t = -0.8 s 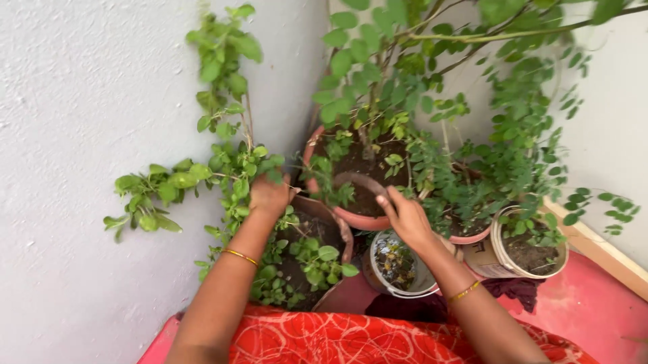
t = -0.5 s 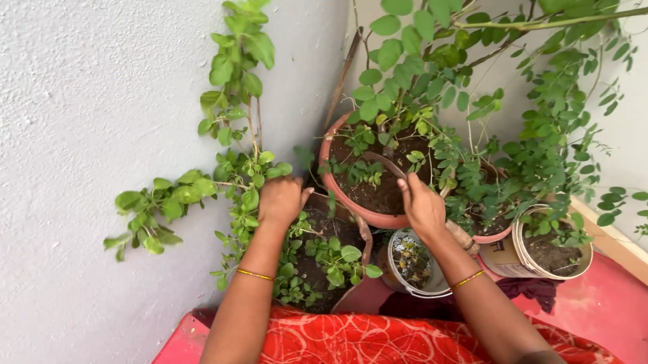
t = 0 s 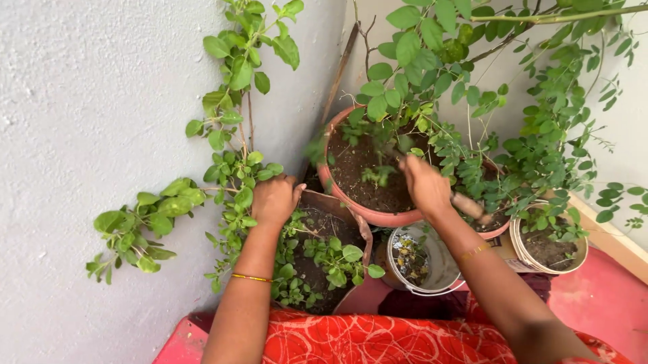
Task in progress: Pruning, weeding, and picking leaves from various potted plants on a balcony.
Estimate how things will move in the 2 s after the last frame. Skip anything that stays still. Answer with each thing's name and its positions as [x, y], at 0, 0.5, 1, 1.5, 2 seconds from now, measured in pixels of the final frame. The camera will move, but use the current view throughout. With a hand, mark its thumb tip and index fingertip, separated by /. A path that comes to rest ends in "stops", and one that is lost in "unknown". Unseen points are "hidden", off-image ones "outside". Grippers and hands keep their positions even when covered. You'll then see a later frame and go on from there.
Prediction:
curved sickle with wooden handle: [423, 178] [404, 204] [425, 207] [412, 207] [411, 202]
left hand: [305, 186]/[290, 185] [308, 180]/[291, 185] [308, 179]/[294, 183] [309, 178]/[293, 180] [339, 178]/[305, 152]
right hand: [400, 173]/[406, 172] [384, 197]/[392, 196] [399, 198]/[407, 198] [388, 200]/[397, 200] [388, 193]/[396, 193]

